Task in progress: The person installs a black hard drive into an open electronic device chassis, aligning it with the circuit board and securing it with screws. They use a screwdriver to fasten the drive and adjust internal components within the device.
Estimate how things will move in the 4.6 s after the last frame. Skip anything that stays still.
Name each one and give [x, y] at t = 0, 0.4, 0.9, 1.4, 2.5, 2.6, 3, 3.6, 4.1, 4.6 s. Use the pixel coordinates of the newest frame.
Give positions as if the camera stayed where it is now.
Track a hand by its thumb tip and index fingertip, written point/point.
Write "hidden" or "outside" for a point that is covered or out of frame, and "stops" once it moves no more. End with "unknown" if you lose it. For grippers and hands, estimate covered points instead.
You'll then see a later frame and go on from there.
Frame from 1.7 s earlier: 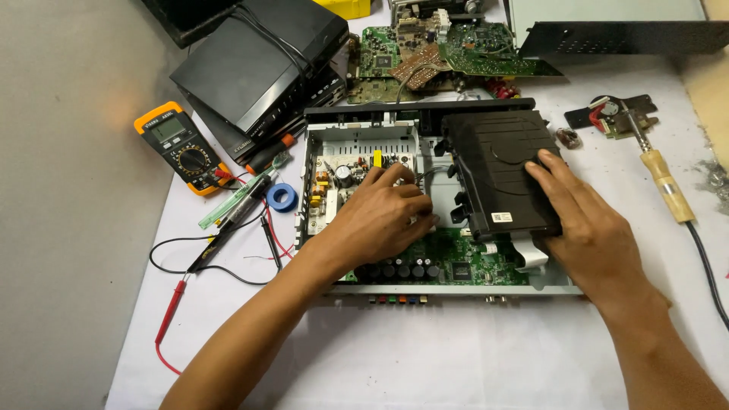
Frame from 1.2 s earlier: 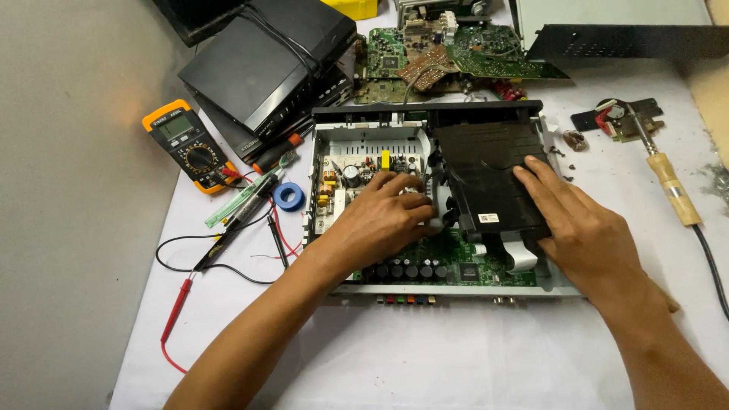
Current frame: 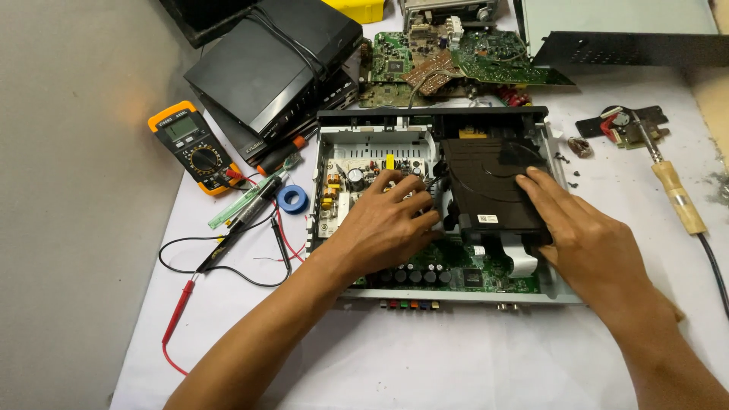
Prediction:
black disc drive: [496, 186] [495, 183] [493, 180] [486, 176] [485, 174] [484, 174] [482, 172] [490, 173] stops
right hand: [545, 239]/[523, 178] [550, 232]/[519, 173] [545, 230]/[517, 170] [537, 232]/[512, 169] [523, 235]/[511, 167] [521, 238]/[510, 167] [518, 237]/[507, 166] [498, 237]/[502, 170] [498, 239]/[500, 170] [546, 199]/[531, 153]

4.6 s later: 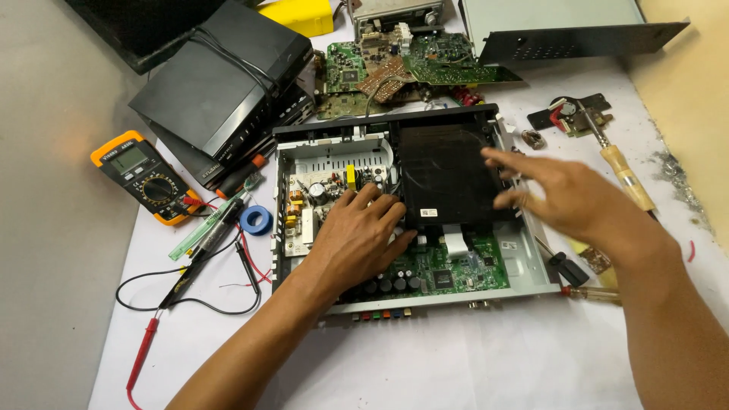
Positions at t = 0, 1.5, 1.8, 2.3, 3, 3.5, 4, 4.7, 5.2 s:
left hand: [415, 233]/[397, 215] [454, 244]/[456, 205] [497, 214]/[512, 191] [496, 212]/[510, 192] [501, 215]/[510, 188] [424, 237]/[427, 183] [416, 234]/[404, 194] [411, 234]/[401, 195] [388, 229]/[398, 223]
right hand: [500, 195]/[484, 150] [489, 134]/[490, 125] [489, 133]/[491, 127] [490, 132]/[490, 126] [492, 131]/[491, 130] [500, 129]/[492, 122] [503, 201]/[494, 169] [502, 227]/[497, 182] [497, 234]/[495, 190]

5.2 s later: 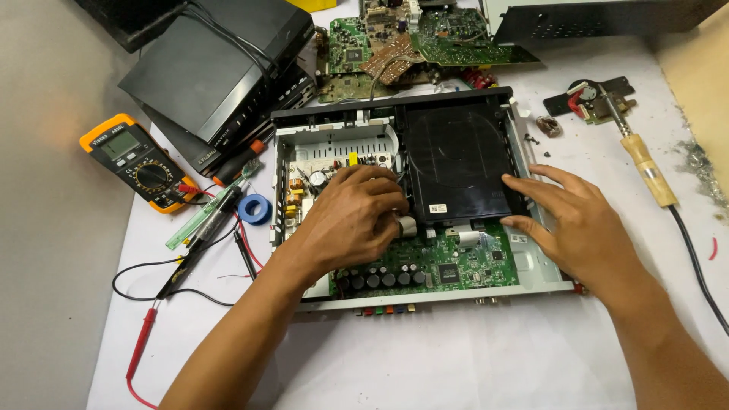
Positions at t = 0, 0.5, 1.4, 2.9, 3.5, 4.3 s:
left hand: [392, 221]/[403, 214] [394, 225]/[413, 215] [385, 245]/[401, 239] [393, 246]/[413, 238] stops
right hand: [508, 226]/[507, 180] [510, 225]/[507, 184] [444, 232]/[442, 241] [439, 238]/[428, 224] [439, 233]/[427, 220] [436, 237]/[432, 231]

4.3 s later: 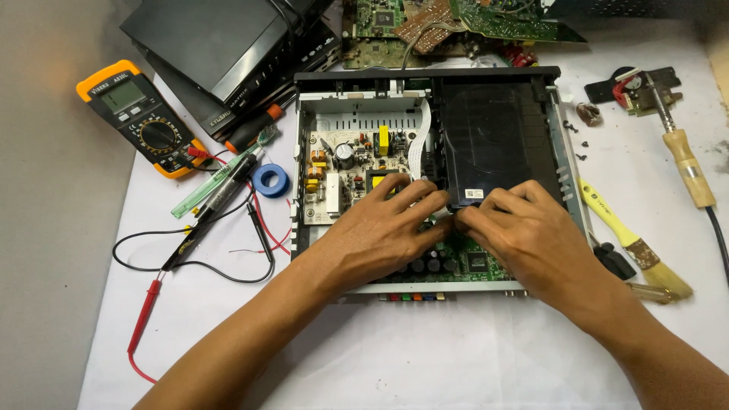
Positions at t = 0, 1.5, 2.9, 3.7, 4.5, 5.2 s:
right hand: [469, 224]/[466, 218] [523, 247]/[516, 233] [510, 230]/[503, 219] [514, 226]/[506, 224] [514, 222]/[499, 218] [509, 216]/[501, 224]

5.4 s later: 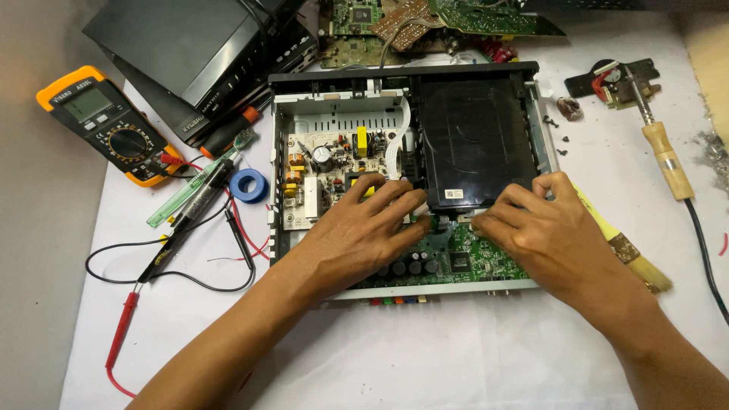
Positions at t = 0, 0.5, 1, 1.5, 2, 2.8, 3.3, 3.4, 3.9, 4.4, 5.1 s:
black-handled screwdriver: hidden hidden hidden [586, 253] [586, 253] [586, 253] [586, 253] [586, 253] [590, 259] [643, 191] [542, 240]
small black screw: hidden hidden hidden hidden [555, 149] [592, 144] [506, 271] [502, 272] [480, 243] [473, 223] [473, 232]
left hand: [406, 228]/[423, 220] [401, 230]/[429, 213] [402, 233]/[424, 212] [407, 229]/[424, 207] [404, 237]/[424, 209] [394, 240]/[434, 210] [488, 277]/[491, 267] [483, 276]/[482, 267] [468, 247]/[477, 240] [461, 229]/[465, 215] [463, 234]/[471, 223]
right hand: [487, 222]/[478, 222] [499, 226]/[479, 220] [491, 206]/[493, 190] [567, 176]/[573, 156] [574, 172]/[564, 153] [595, 145]/[603, 143] [532, 269]/[523, 258] [537, 270]/[522, 259] [595, 242]/[612, 240] [649, 197]/[653, 165] [555, 247]/[547, 217]

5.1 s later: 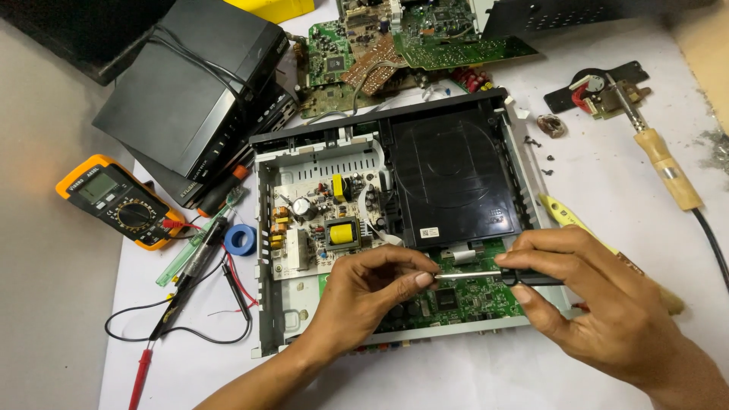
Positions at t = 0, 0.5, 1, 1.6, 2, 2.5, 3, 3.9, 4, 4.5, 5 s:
black-handled screwdriver: [515, 277] [511, 281] [508, 274] [551, 249] [627, 195] [568, 190] [554, 191] [533, 190] [528, 187] hidden hidden
small black screw: [436, 277] [435, 274] [433, 269] [450, 253] [537, 204] [530, 202] hidden hidden hidden hidden hidden
left hand: [427, 279]/[435, 268] [427, 278]/[434, 267] [427, 277]/[432, 261] [431, 283]/[432, 243] [426, 279]/[434, 253] [429, 284]/[436, 263] stops
right hand: [518, 289]/[506, 259] [507, 296]/[503, 261] [496, 294]/[496, 252] [545, 261]/[561, 234] [622, 191]/[634, 176] [558, 190]/[574, 178] [542, 191]/[559, 181] [522, 196]/[542, 184] [516, 194]/[541, 183] [498, 195]/[526, 178] [508, 200]/[527, 174]

